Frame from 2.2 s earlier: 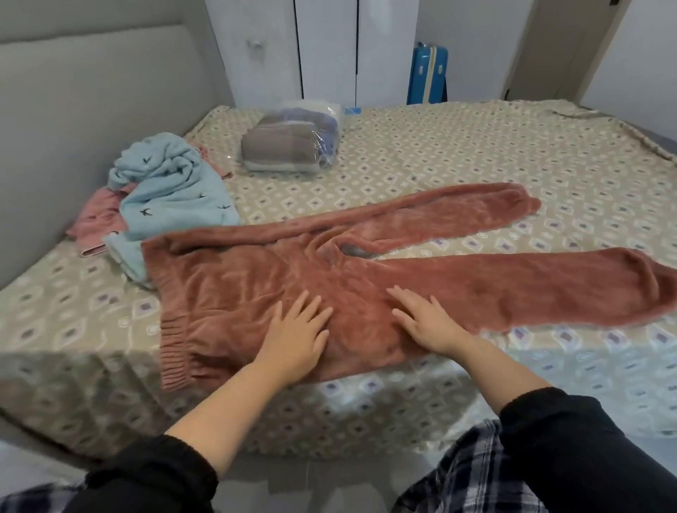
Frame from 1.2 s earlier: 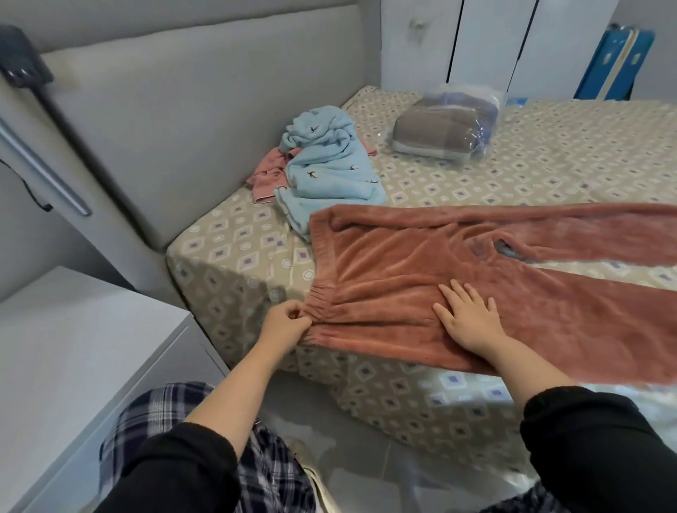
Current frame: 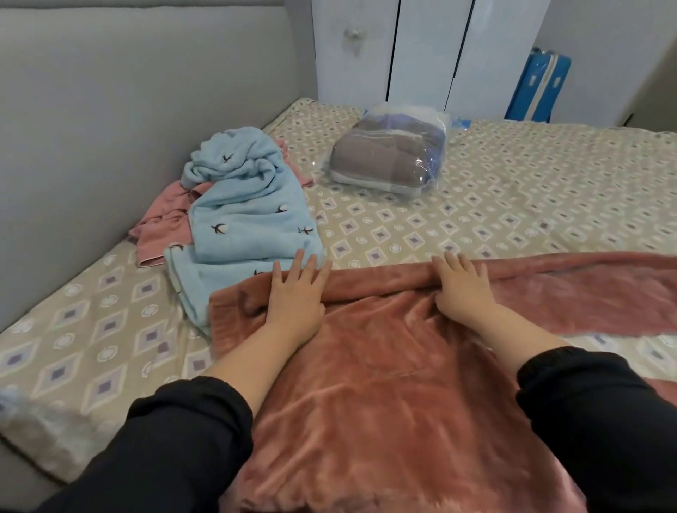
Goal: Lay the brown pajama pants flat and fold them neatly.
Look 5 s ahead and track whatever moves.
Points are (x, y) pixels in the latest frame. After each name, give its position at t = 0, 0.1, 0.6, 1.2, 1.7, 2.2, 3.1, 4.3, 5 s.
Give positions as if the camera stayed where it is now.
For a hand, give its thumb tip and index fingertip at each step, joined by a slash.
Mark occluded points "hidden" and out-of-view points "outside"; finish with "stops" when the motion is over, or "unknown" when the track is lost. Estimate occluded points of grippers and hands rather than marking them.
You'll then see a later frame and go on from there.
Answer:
brown fleece pajama pants: (455, 354) (448, 353) (466, 364) (552, 447) (545, 431) (519, 393) (480, 399) (494, 397) (455, 393)
left hand: (320, 298)/(328, 257) (309, 292)/(318, 259) (296, 266)/(281, 262) outside (262, 451)/(224, 444) (231, 320)/(224, 313) (168, 418)/(156, 431) (302, 425)/(293, 447) (250, 325)/(237, 316)
right hand: (444, 289)/(435, 253) (442, 285)/(435, 259) (518, 267)/(506, 255) outside/(593, 505) (472, 455)/(472, 444) (415, 371)/(436, 325) (395, 406)/(407, 365) (447, 422)/(468, 455) (399, 322)/(420, 331)

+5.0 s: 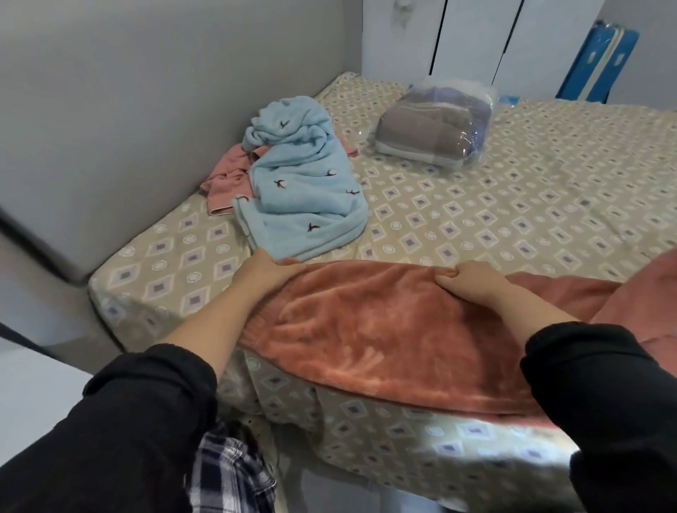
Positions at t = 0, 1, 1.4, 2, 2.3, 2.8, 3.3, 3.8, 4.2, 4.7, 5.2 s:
brown fleece pajama pants: (481, 338) (450, 295) (463, 311) (464, 309) (467, 309) (452, 314) (429, 311) (431, 310) (450, 307) (454, 307) (483, 311)
left hand: (308, 263)/(296, 258) (317, 273)/(304, 250) (388, 294)/(376, 268) (456, 363)/(471, 332) (459, 349)/(477, 344) (523, 339)/(510, 311) (518, 345)/(505, 306) (522, 349)/(521, 303) (534, 365)/(534, 324) (536, 367)/(530, 328) (540, 369)/(531, 329)
right hand: (436, 274)/(453, 285) (430, 288)/(446, 262) (478, 319)/(478, 299) (600, 336)/(590, 343) (632, 368)/(626, 373) (606, 364)/(614, 390) (655, 285)/outside outside outside outside outside

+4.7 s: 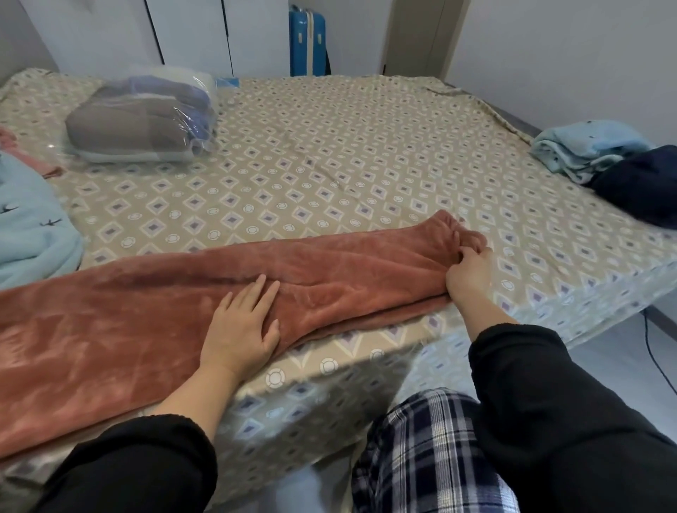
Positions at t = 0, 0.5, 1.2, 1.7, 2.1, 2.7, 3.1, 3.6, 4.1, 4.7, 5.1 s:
brown fleece pajama pants: (227, 296) (225, 294) (211, 296) (208, 312) (201, 311) (204, 329) (216, 317) (221, 315) (225, 323) (211, 331) (209, 332)
left hand: (277, 321)/(274, 288) (280, 321)/(275, 288) (265, 315)/(261, 326) (234, 365)/(275, 331) (267, 323)/(265, 291) (231, 291)/(234, 283) (234, 309)/(229, 279) (235, 314)/(243, 304) (199, 262)/(198, 258) (158, 252)/(132, 278) (164, 248)/(160, 239)
right hand: (464, 268)/(463, 246) (381, 281)/(379, 255) (347, 332)/(344, 310) (367, 331)/(370, 331) (325, 341)/(324, 310) (323, 344)/(335, 355) (265, 275)/(261, 248) (275, 250)/(291, 258) (281, 265)/(297, 266) (258, 241)/(280, 258) (269, 239)/(288, 255)

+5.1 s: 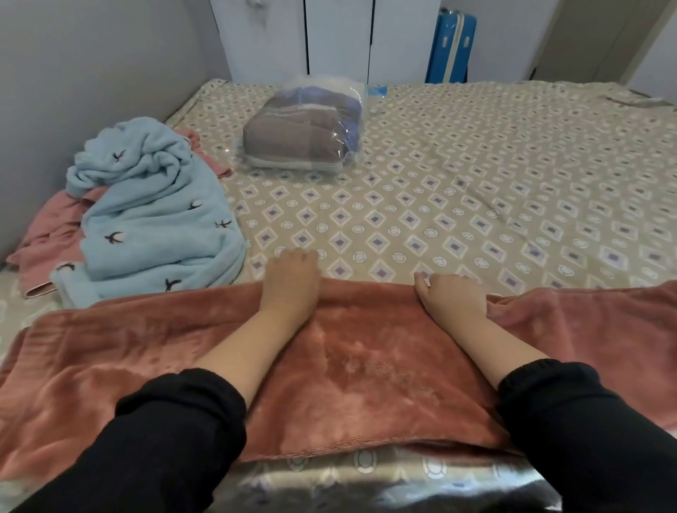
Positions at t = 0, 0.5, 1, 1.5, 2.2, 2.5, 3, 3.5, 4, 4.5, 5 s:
brown fleece pajama pants: (344, 365) (349, 355) (361, 350) (366, 348) (369, 349) (376, 348) (381, 349) (370, 349) (370, 347) stops
left hand: (316, 267)/(312, 256) (463, 327)/(441, 290) (515, 350)/(499, 304) (516, 348)/(497, 301) (519, 349)/(500, 302) (518, 350)/(497, 301) (514, 349)/(498, 303) (511, 347)/(498, 303) stops
right hand: (419, 273)/(436, 294) (588, 294)/(610, 281) (660, 324)/outside outside outside (521, 281)/(536, 305) (578, 348)/(562, 319) (640, 320)/(660, 304) outside outside outside

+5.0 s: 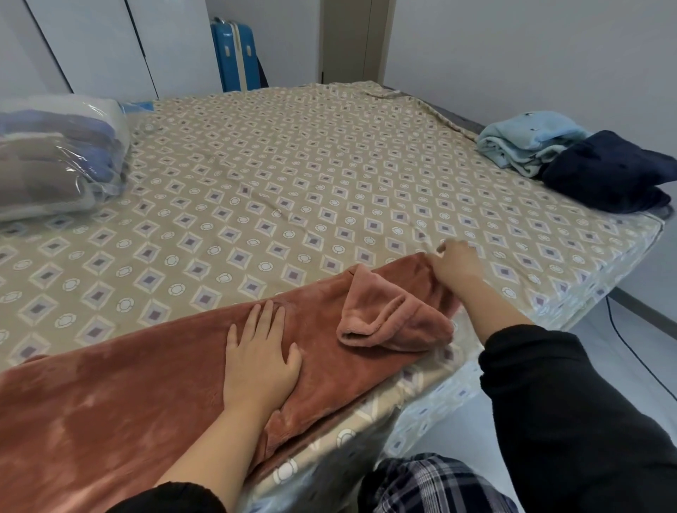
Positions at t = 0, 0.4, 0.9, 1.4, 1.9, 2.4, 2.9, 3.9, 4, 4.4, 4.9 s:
brown fleece pajama pants: (185, 391) (184, 391) (184, 391) (182, 395) (149, 417) (152, 419) (147, 410) (147, 410) (147, 410) (113, 427) (142, 431)
left hand: (292, 340)/(279, 302) (291, 341)/(278, 303) (291, 340)/(279, 303) (298, 343)/(283, 305) (110, 481)/(102, 424) outside outside outside outside outside outside
right hand: (428, 251)/(438, 253) (418, 270)/(411, 260) (399, 274)/(405, 252) (326, 307)/(328, 277) (298, 364)/(306, 327) (162, 433)/(187, 380) (1, 484)/(33, 418) (7, 484)/(36, 417) (7, 483)/(35, 416) (16, 481)/(36, 417) (104, 409)/(107, 396)

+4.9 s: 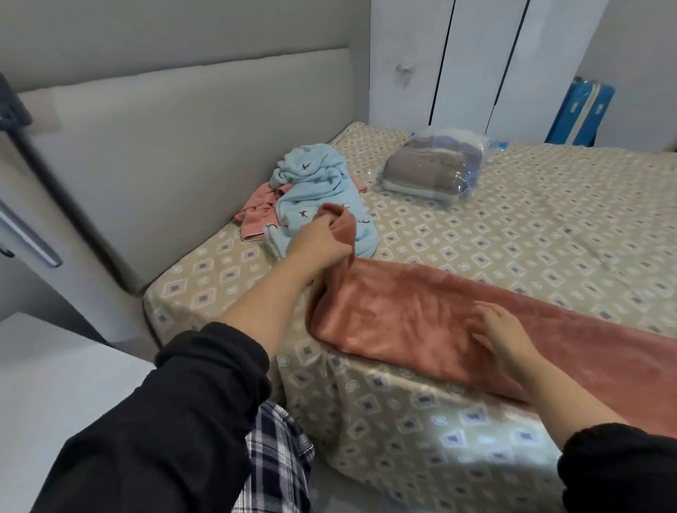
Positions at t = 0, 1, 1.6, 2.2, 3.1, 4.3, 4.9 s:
brown fleece pajama pants: (497, 333) (535, 352) (501, 345) (490, 342) (504, 334) (527, 350) (517, 354)
left hand: (345, 250)/(338, 232) (410, 309)/(394, 280) (388, 297)/(378, 289) (385, 325)/(367, 336) (416, 318)/(408, 289) (415, 297)/(409, 274) (395, 287)/(382, 275)
right hand: (473, 310)/(467, 306) (481, 330)/(518, 322) (391, 257)/(406, 261) (395, 254)/(406, 263) (431, 276)/(444, 261) (433, 293)/(432, 267) (467, 314)/(511, 295)

